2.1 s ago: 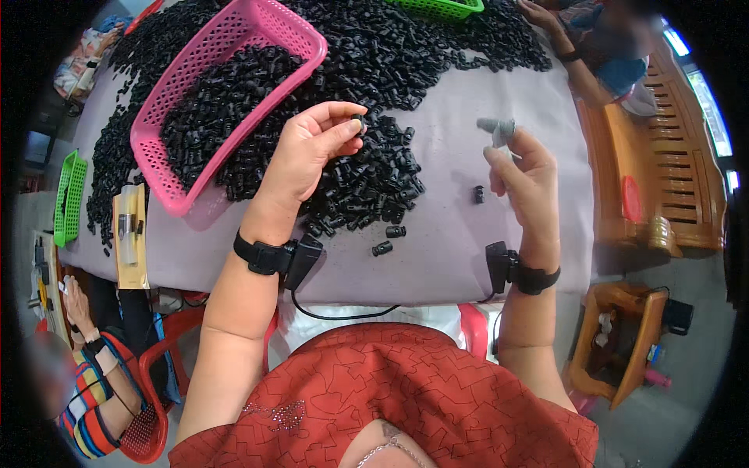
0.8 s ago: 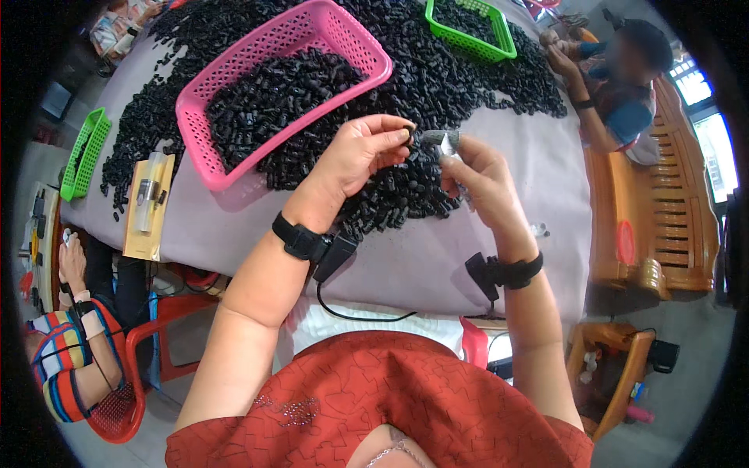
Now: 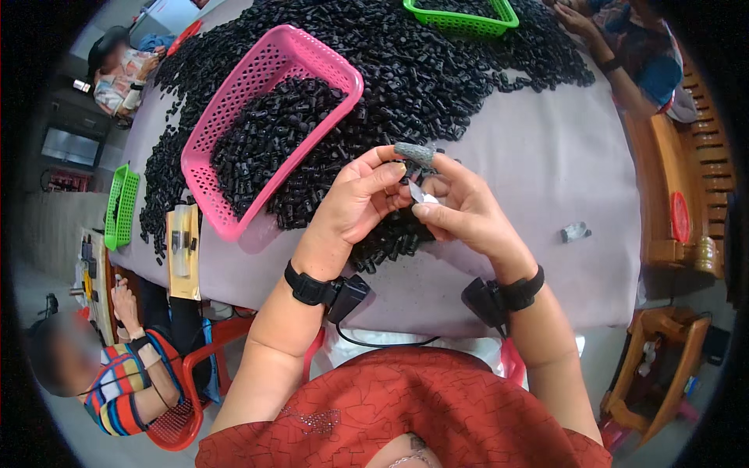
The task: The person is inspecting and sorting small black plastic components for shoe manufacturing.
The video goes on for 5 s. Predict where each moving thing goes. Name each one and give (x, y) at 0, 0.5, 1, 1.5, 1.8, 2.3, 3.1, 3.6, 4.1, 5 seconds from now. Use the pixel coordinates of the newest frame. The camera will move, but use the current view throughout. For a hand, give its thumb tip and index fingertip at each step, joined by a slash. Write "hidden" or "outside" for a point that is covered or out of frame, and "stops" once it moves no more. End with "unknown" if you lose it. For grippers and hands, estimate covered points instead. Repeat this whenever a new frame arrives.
small trimming knife: (421, 197) (423, 194) (422, 192) (424, 193) (431, 190) (423, 195) (490, 137) (462, 149) (455, 151) (418, 194)
left hand: (398, 164)/(407, 152) (400, 167)/(409, 154) (402, 169)/(409, 155) (403, 168)/(412, 149) (403, 171)/(415, 157) (404, 171)/(415, 158) (344, 140)/(343, 124) (409, 186)/(412, 166) (395, 185)/(396, 169) (393, 160)/(405, 148)
right hand: (419, 205)/(409, 158) (421, 204)/(405, 166) (420, 198)/(407, 169) (421, 202)/(407, 164) (423, 200)/(408, 165) (420, 203)/(404, 165) (480, 138)/(472, 126) (453, 150)/(457, 163) (446, 157)/(452, 170) (416, 206)/(403, 164)

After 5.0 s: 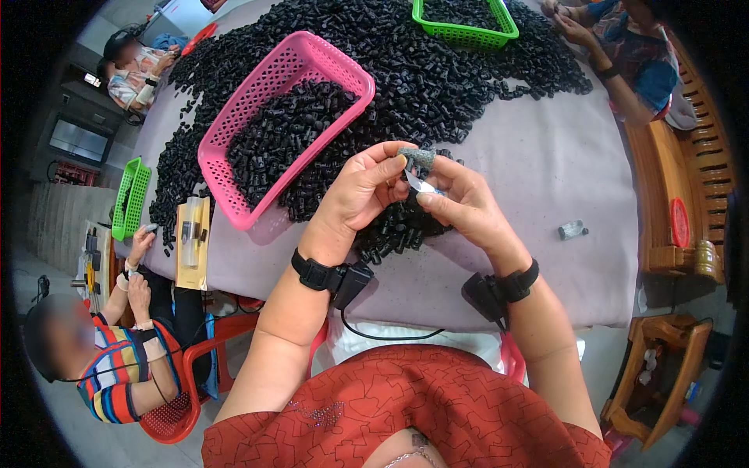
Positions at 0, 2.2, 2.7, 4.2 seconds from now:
small trimming knife: (423, 187) (439, 168) (423, 185) (430, 182)
right hand: (420, 197)/(409, 161) (434, 175)/(426, 163) (423, 195)/(413, 159) (428, 189)/(415, 160)

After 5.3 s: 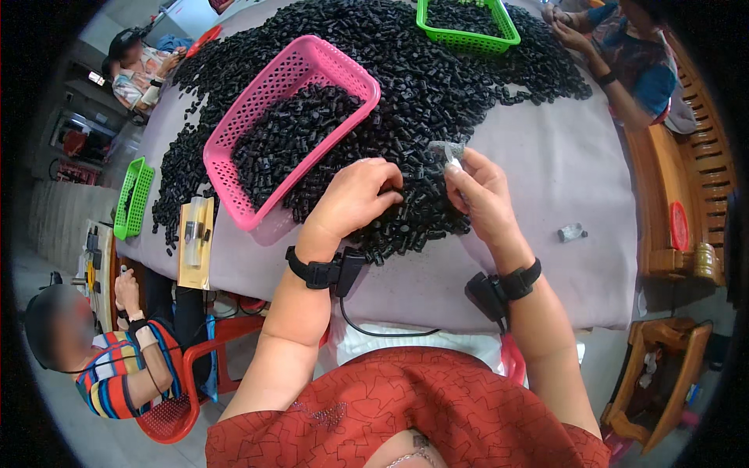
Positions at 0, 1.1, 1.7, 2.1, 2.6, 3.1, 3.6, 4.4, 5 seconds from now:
small trimming knife: (453, 161) (425, 188) (429, 185) (431, 184) (432, 182) (438, 180) stops
small black plastic component: hidden (417, 165) (416, 170) (417, 172) (415, 173) (421, 168) (418, 169) (411, 168) (396, 149)
left hand: (399, 201)/(397, 188) (405, 159)/(416, 160) (407, 162)/(417, 166) (409, 163)/(419, 166) (407, 165)/(418, 165) (409, 166)/(422, 164) (408, 165)/(417, 161) (404, 161)/(416, 153) (395, 155)/(395, 132)
right hand: (448, 166)/(446, 168) (425, 198)/(418, 156) (431, 195)/(418, 160) (431, 195)/(418, 163) (430, 192)/(417, 160) (434, 186)/(420, 158) (437, 182)/(424, 154) (436, 182)/(425, 158) (438, 183)/(425, 163)

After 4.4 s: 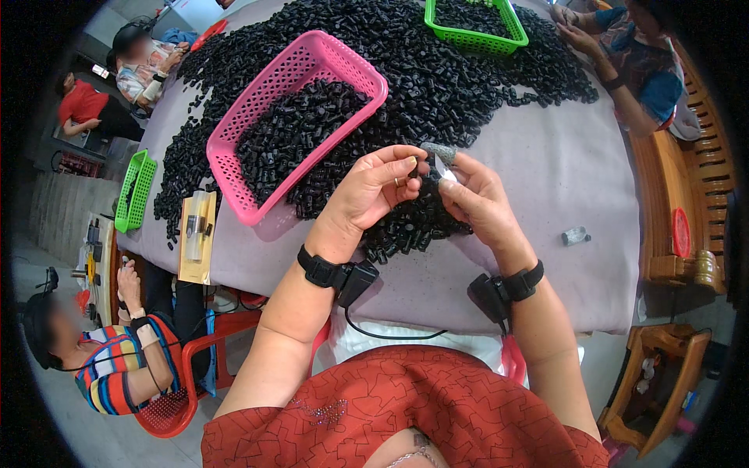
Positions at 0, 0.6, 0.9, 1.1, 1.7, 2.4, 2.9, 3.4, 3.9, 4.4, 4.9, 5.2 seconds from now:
small trimming knife: (445, 173) (448, 177) (444, 173) (446, 171) (449, 168) (454, 171) (456, 170) (452, 173) (454, 171) (449, 172) (432, 189) (432, 187)
small black plastic component: (415, 167) (401, 147) hidden hidden hidden hidden hidden hidden hidden hidden hidden hidden
small black plastic component: hidden hidden hidden hidden hidden (425, 165) (441, 174) (438, 176) (437, 180) (420, 163) stops
left hand: (409, 160)/(421, 152) (400, 154)/(401, 131) (315, 118)/(305, 98) (377, 143)/(373, 123) (410, 183)/(411, 168) (416, 166)/(424, 159) (436, 177)/(441, 173) (435, 177)/(440, 178) (431, 181)/(440, 177) (410, 153)/(422, 149) stops
right hand: (441, 182)/(430, 157) (443, 183)/(430, 162) (441, 181)/(428, 165) (442, 177)/(433, 168) (444, 174)/(439, 172) (448, 174)/(438, 163) (448, 178)/(442, 156) (444, 182)/(441, 162) (443, 180)/(441, 158) (443, 179)/(435, 157) (430, 199)/(423, 160) (430, 198)/(423, 160)

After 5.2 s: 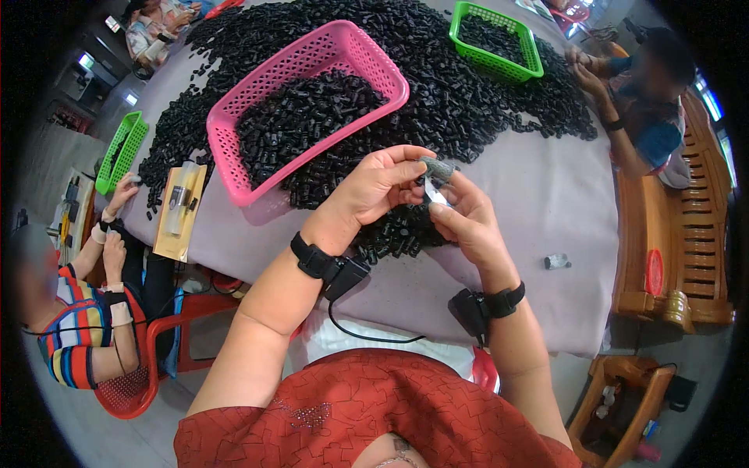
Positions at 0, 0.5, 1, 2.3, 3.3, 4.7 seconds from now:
small trimming knife: (434, 195) (439, 196) (438, 199) (434, 196) (453, 184) (455, 179)
small black plastic component: (423, 174) (428, 179) (428, 178) (422, 175) (431, 172) (324, 96)
left hand: (420, 162)/(432, 155) (429, 167)/(440, 159) (427, 166)/(436, 157) (418, 163)/(432, 159) (423, 171)/(432, 158) (327, 102)/(326, 87)
right hand: (433, 206)/(429, 168) (437, 201)/(430, 176) (434, 206)/(430, 171) (432, 204)/(425, 169) (445, 189)/(439, 170) (449, 183)/(443, 166)

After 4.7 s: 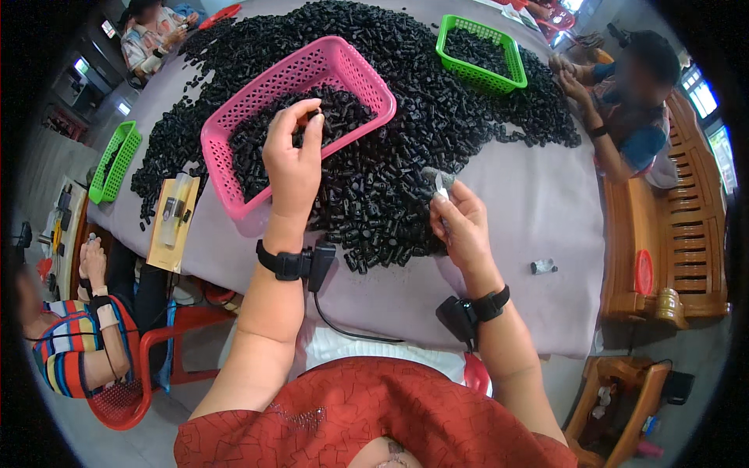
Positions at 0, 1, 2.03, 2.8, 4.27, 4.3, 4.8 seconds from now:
small trimming knife: (441, 191) hidden (431, 200) (428, 200) (425, 212) stops
left hand: (319, 118)/(318, 104) (382, 194)/(384, 183) (419, 192)/(426, 188) (414, 182)/(419, 184) stops

